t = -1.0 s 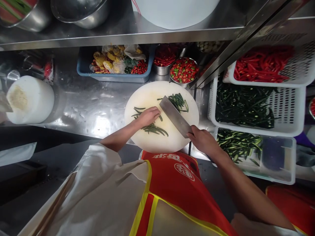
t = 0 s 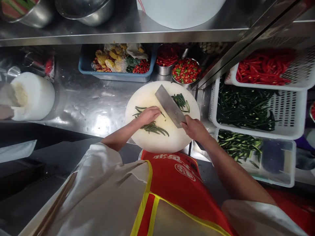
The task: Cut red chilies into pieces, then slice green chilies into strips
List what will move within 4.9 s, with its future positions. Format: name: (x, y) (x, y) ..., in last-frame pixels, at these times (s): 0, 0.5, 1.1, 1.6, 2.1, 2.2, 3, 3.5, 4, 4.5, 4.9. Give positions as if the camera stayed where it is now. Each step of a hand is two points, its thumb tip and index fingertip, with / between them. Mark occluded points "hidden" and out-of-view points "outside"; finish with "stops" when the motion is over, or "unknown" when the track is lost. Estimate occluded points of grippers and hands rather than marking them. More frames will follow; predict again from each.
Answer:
steel cleaver: (171, 108) (177, 116) (175, 119) (170, 115) (174, 121) (176, 119) (170, 115) (173, 123) (176, 118) (180, 122) (172, 110)
green chili pepper: (141, 108) (153, 109) (164, 117) (165, 118) hidden hidden hidden hidden hidden hidden hidden
green chili pepper: hidden hidden hidden hidden (140, 110) (142, 107) (165, 118) hidden hidden hidden hidden
green chili pepper: hidden hidden hidden hidden hidden hidden hidden (143, 116) (167, 118) stops
left hand: (159, 112)/(159, 115) (153, 110)/(155, 111) (163, 115)/(162, 118) (164, 116)/(164, 119) (138, 109)/(141, 109) (140, 108)/(143, 108) (165, 117)/(164, 119) (142, 114)/(143, 115) (167, 118)/(167, 119) (167, 118)/(166, 120) (164, 116)/(163, 118)
right hand: (182, 123)/(183, 122) (188, 131)/(190, 132) (188, 133)/(189, 132) (183, 130)/(185, 129) (188, 134)/(190, 135) (189, 133)/(190, 134) (184, 129)/(185, 128) (187, 137)/(189, 137) (188, 133)/(190, 133) (193, 136)/(196, 137) (183, 125)/(185, 125)

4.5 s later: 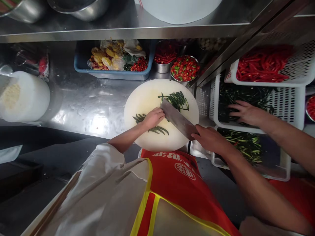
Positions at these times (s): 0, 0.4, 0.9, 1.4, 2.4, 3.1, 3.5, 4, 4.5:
steel cleaver: (179, 121) (171, 108) (176, 121) (172, 120) (171, 103) (173, 117) (174, 117) (172, 117) (171, 113)
green chili pepper: hidden hidden (147, 117) (155, 116) (162, 114) hidden hidden hidden hidden
green chili pepper: hidden hidden hidden hidden hidden (151, 118) (160, 115) stops
left hand: (166, 117)/(165, 118) (163, 115)/(162, 117) (146, 116)/(146, 117) (152, 116)/(154, 116) (158, 114)/(159, 117) (146, 116)/(149, 117) (160, 115)/(161, 116) (161, 114)/(161, 116) (153, 119)/(152, 121)
right hand: (193, 134)/(195, 135) (182, 124)/(184, 124) (190, 135)/(193, 136) (185, 136)/(187, 136) (180, 119)/(181, 119) (186, 130)/(187, 131) (186, 132)/(188, 132) (184, 131)/(185, 131) (183, 129)/(185, 129)

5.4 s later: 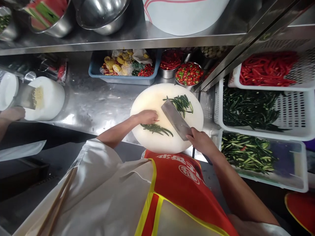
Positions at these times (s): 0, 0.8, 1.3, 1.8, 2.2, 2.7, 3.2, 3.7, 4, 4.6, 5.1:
green chili pepper: (167, 131) (168, 132) (168, 119) (167, 118) (167, 119) hidden hidden hidden hidden hidden hidden
green chili pepper: hidden hidden hidden hidden hidden hidden (160, 126) (165, 116) (167, 116) (165, 116) (162, 114)
left hand: (154, 122)/(155, 122) (165, 131)/(165, 131) (163, 118)/(165, 119) (166, 116)/(166, 118) (166, 116)/(166, 118) (153, 116)/(154, 118) (161, 128)/(160, 128) (166, 119)/(168, 120) (167, 119)/(167, 120) (167, 119)/(167, 121) (149, 113)/(151, 113)
right hand: (188, 135)/(190, 136) (187, 135)/(189, 135) (187, 135)/(189, 135) (191, 138)/(193, 138) (188, 136)/(190, 135) (186, 135)/(188, 135) (188, 137)/(190, 138) (191, 137)/(193, 137) (195, 138)/(197, 138) (187, 133)/(189, 133) (194, 142)/(196, 143)

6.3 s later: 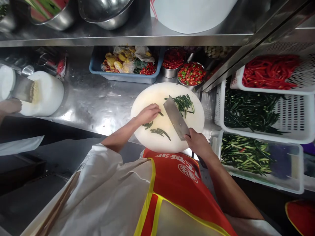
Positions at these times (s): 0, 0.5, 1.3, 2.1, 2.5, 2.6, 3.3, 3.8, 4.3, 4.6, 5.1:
steel cleaver: (177, 119) (179, 124) (172, 121) (178, 123) (174, 109) (174, 115) (179, 125) (179, 122) (174, 123) (178, 122) (181, 125)
green chili pepper: (160, 113) (165, 117) hidden hidden hidden hidden hidden hidden hidden hidden hidden
green chili pepper: (165, 133) (165, 133) (165, 131) (168, 122) (164, 119) (164, 119) hidden hidden hidden hidden hidden
green chili pepper: hidden hidden hidden hidden hidden hidden hidden hidden (158, 128) (167, 120) (168, 120)
left hand: (158, 113)/(161, 113) (164, 118)/(164, 120) (162, 128)/(162, 130) (165, 118)/(165, 120) (159, 118)/(159, 121) (156, 123)/(157, 125) (166, 119)/(165, 121) (166, 119)/(165, 121) (159, 129)/(158, 130) (166, 119)/(167, 120) (167, 120)/(167, 122)
right hand: (186, 135)/(187, 136) (192, 140)/(194, 140) (185, 136)/(186, 136) (189, 136)/(191, 137) (182, 126)/(184, 127) (185, 132)/(187, 133) (192, 139)/(194, 140) (189, 134)/(192, 136) (187, 137)/(190, 138) (191, 137)/(193, 138) (194, 141)/(196, 142)

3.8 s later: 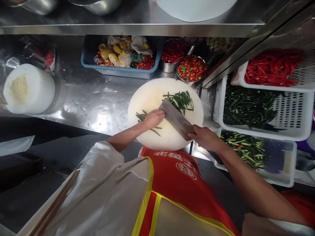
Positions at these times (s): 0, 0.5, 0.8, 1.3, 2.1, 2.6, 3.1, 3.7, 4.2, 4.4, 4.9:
steel cleaver: (177, 120) (172, 122) (177, 120) (179, 123) (180, 122) (179, 126) (171, 114) (177, 124) (178, 128) (170, 117) (178, 124)
green chili pepper: hidden (156, 126) (165, 118) (167, 118) hidden hidden hidden hidden hidden hidden hidden
green chili pepper: hidden hidden (155, 132) (155, 132) (168, 125) (169, 122) (169, 122) hidden hidden hidden hidden
left hand: (164, 117)/(164, 119) (157, 127)/(156, 128) (165, 117)/(166, 118) (166, 118)/(165, 120) (164, 123)/(166, 124) (167, 120)/(166, 121) (165, 120)/(166, 121) (161, 119)/(162, 120) (163, 120)/(164, 122) (164, 121)/(164, 123) (153, 114)/(154, 117)
right hand: (188, 133)/(190, 134) (186, 135)/(188, 136) (190, 136)/(191, 137) (192, 139)/(194, 140) (190, 139)/(192, 139) (193, 144)/(195, 143) (182, 131)/(184, 131) (189, 140)/(190, 140) (189, 142)/(191, 142) (180, 134)/(182, 134) (188, 140)/(190, 141)

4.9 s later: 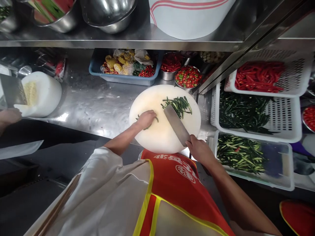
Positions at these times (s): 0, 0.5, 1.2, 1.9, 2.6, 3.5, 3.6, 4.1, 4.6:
steel cleaver: (178, 126) (175, 128) (175, 126) (176, 131) (173, 123) (171, 126) (172, 127) (175, 130) (170, 133)
green chili pepper: (156, 118) (165, 124) hidden hidden hidden hidden hidden hidden hidden
green chili pepper: hidden hidden hidden (143, 125) (148, 124) (162, 123) (164, 123) (165, 123) hidden
left hand: (153, 117)/(155, 119) (164, 123)/(163, 125) unknown
right hand: (188, 142)/(189, 142) (185, 142)/(187, 142) (185, 141)/(186, 141) (188, 146)/(188, 146) (183, 140)/(183, 138) (183, 144)/(183, 142) (184, 145)/(183, 143) (186, 145)/(186, 145) (184, 148)/(184, 147)

